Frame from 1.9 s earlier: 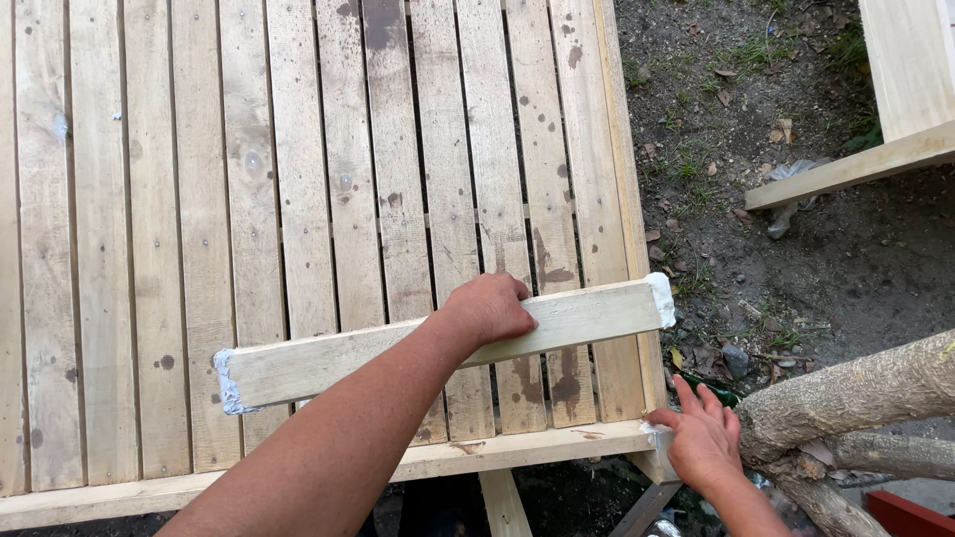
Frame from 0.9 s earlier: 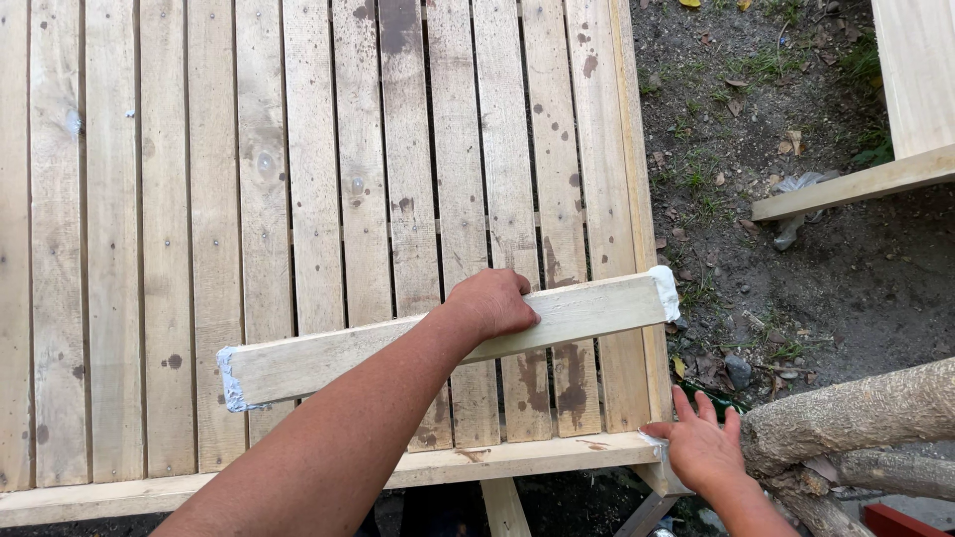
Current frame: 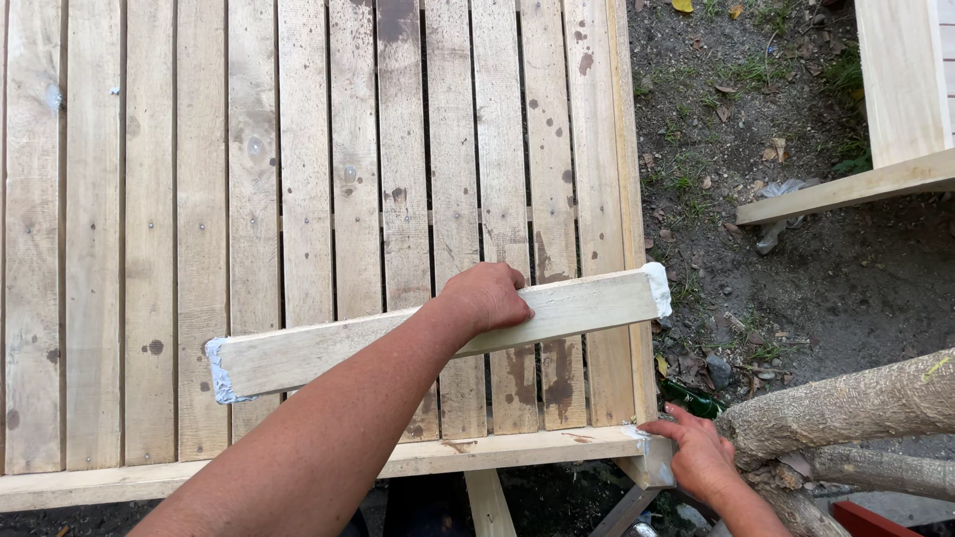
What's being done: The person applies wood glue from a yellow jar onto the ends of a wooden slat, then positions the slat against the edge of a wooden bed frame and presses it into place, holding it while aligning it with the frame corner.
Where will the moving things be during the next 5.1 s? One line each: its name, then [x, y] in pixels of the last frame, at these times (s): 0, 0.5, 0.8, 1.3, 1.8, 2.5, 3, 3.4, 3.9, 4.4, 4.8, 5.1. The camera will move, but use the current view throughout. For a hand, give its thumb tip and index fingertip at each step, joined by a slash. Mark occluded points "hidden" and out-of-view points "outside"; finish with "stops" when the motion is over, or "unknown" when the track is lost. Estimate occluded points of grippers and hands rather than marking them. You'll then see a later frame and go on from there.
short wooden slat with white paste on its ends: [442, 330] [456, 332] stops
left hand: [520, 315]/[517, 298] [533, 318]/[529, 303] [536, 324]/[532, 312] [537, 324]/[532, 310] [536, 320]/[531, 304] [533, 321]/[531, 300] [537, 323]/[532, 308] [536, 328]/[531, 309] [544, 329]/[540, 304] [545, 331]/[539, 311] [541, 333]/[538, 310] [535, 331]/[532, 311]
right hand: [675, 452]/[633, 422] [686, 481]/[645, 423] [664, 489]/[633, 423] [655, 490]/[644, 429] [670, 475]/[630, 426] [676, 479]/[637, 435] [656, 481]/[633, 444] [651, 484]/[649, 435] [649, 468]/[620, 428] [660, 466]/[630, 422] [659, 460]/[627, 413] [672, 458]/[646, 404]

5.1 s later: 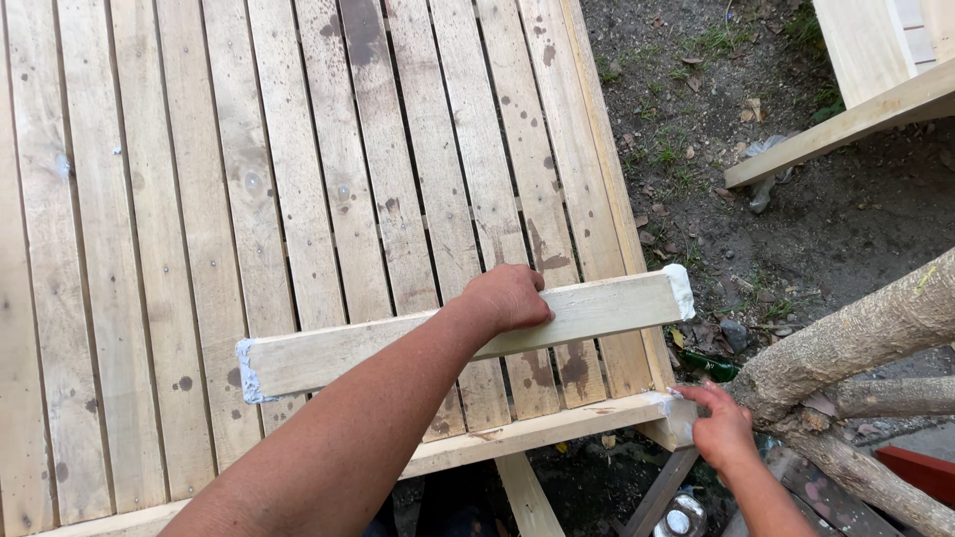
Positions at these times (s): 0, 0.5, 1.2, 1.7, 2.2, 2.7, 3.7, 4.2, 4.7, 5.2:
short wooden slat with white paste on its ends: [467, 330] [468, 332] [466, 327] [462, 326] [462, 326] [451, 319] [469, 329] [461, 327] [467, 335] [456, 362]
left hand: [542, 316]/[537, 298] [537, 321]/[533, 304] [537, 318]/[534, 297] [532, 315]/[530, 296] [535, 316]/[533, 294] [530, 317]/[532, 294] [558, 365]/[561, 344] [550, 384]/[559, 359] [547, 418]/[555, 391] [533, 414]/[540, 384]
right hand: [698, 422]/[665, 373] [671, 452]/[669, 374] [691, 449]/[649, 408] [701, 442]/[672, 392] [686, 449]/[677, 388] [652, 481]/[671, 421] outside outside outside outside/[655, 513]

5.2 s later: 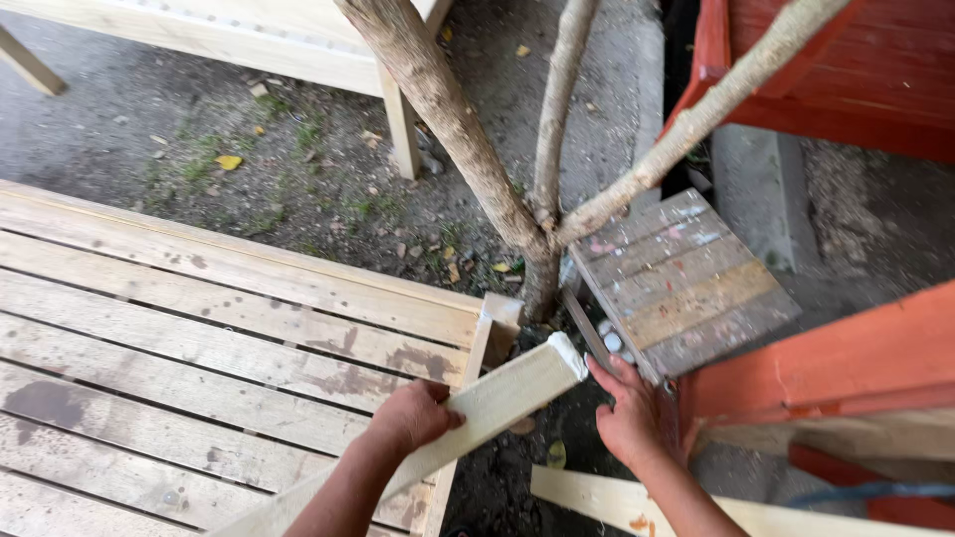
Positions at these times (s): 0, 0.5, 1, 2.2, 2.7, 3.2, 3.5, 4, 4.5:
short wooden slat with white paste on its ends: [385, 465] [416, 511] [414, 506] [422, 438] [424, 433] [424, 422] [414, 419] stops
left hand: [459, 420]/[448, 400] [459, 450]/[438, 439] [435, 463]/[419, 462] [439, 409]/[413, 410] [437, 406]/[413, 399] [430, 396]/[407, 382] [427, 393]/[406, 379] stops
right hand: [605, 409]/[588, 360] [570, 399]/[553, 352] [538, 386]/[515, 363] [497, 300]/[498, 271] [501, 295]/[494, 258] [495, 295]/[493, 246] stops

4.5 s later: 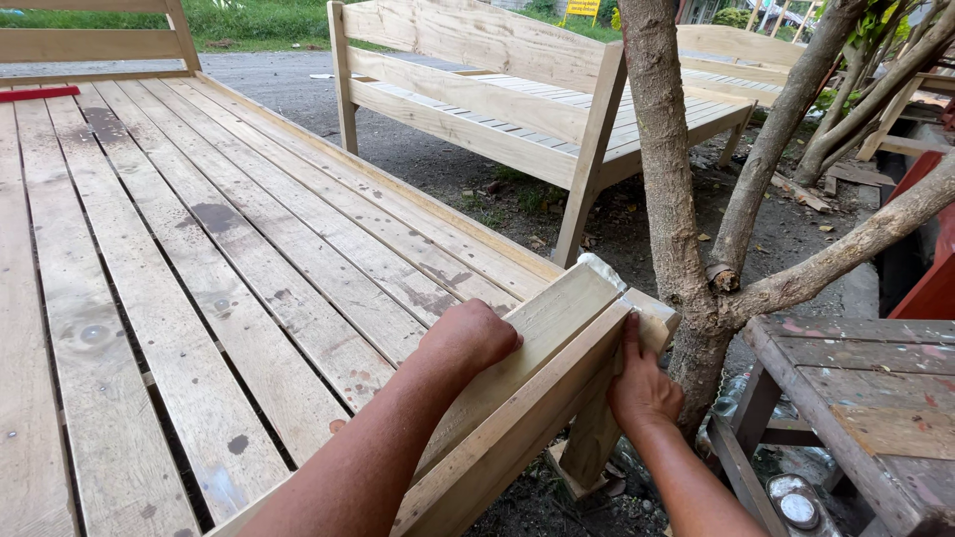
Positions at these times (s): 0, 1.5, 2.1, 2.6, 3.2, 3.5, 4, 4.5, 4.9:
short wooden slat with white paste on its ends: [483, 379] [489, 382] [485, 396] [495, 392] [496, 397] [496, 394] [500, 393] [501, 391] [507, 388]
left hand: [525, 339]/[498, 336] [526, 344]/[502, 338] [523, 358]/[498, 343] [522, 357]/[504, 341] [520, 350]/[500, 329] [519, 350]/[501, 336] [524, 353]/[506, 341] [523, 349]/[508, 337] [531, 349]/[516, 341]
right hand: [621, 374]/[637, 305] [631, 364]/[634, 299] [659, 342]/[651, 294] [648, 341]/[637, 298] [662, 340]/[657, 306] [637, 361]/[643, 316] [612, 371]/[644, 312] [617, 365]/[639, 311] [615, 377]/[635, 316]

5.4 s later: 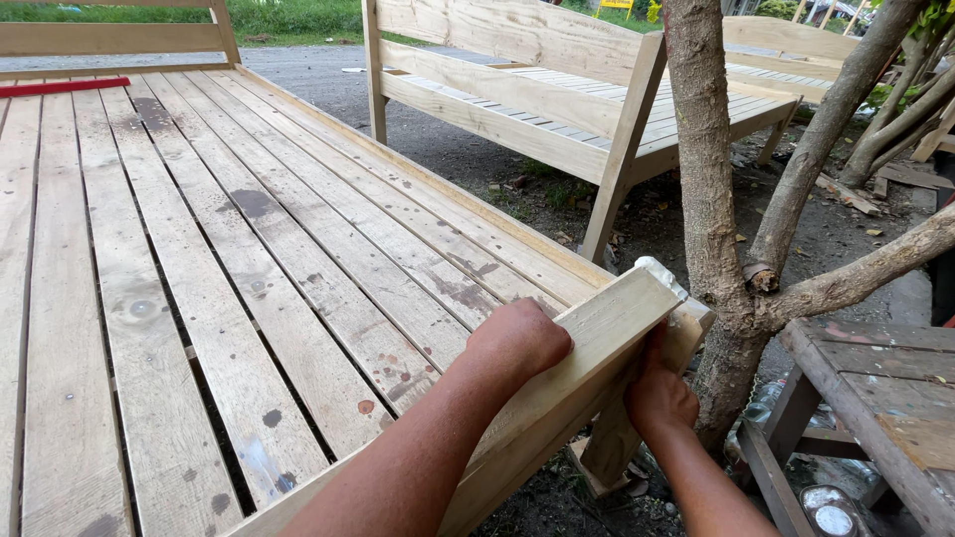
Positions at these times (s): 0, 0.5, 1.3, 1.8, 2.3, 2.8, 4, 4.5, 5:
short wooden slat with white paste on its ends: [531, 379] [530, 379] [526, 382] [531, 378] [534, 377] [532, 379] [524, 378] [518, 376] [510, 381]
left hand: [559, 344]/[539, 332] [563, 343]/[542, 338] [565, 343]/[538, 335] [571, 342]/[548, 336] [571, 339]/[548, 338] [564, 343]/[543, 341] [560, 341]/[536, 336] [547, 338]/[529, 333] [534, 341]/[518, 327]
right hand: [640, 377]/[667, 314] [656, 371]/[690, 308] [655, 355]/[657, 313] [658, 350]/[670, 294] [648, 395]/[652, 331] [636, 395]/[656, 325] [640, 369]/[659, 321] [670, 325]/[668, 294] [678, 325]/[660, 286]

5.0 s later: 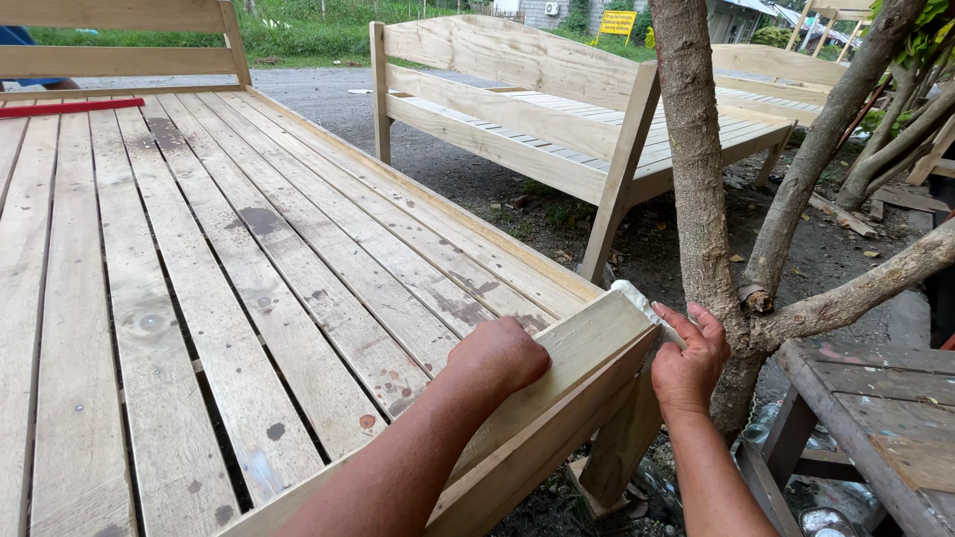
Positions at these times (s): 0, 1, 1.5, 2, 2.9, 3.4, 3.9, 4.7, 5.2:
left hand: [532, 358]/[517, 344] [527, 354]/[513, 342] [533, 361]/[520, 351] [534, 358]/[520, 350] [530, 364]/[514, 352] [533, 363]/[515, 352] [548, 365]/[532, 355] [539, 374]/[523, 363] [536, 379]/[521, 367]
right hand: [675, 345]/[657, 306] [658, 365]/[663, 335] [637, 395]/[661, 336] [630, 430]/[646, 365] [633, 416]/[640, 366] [630, 422]/[640, 361] [635, 368]/[666, 320] [637, 411]/[659, 352] [661, 395]/[675, 352]

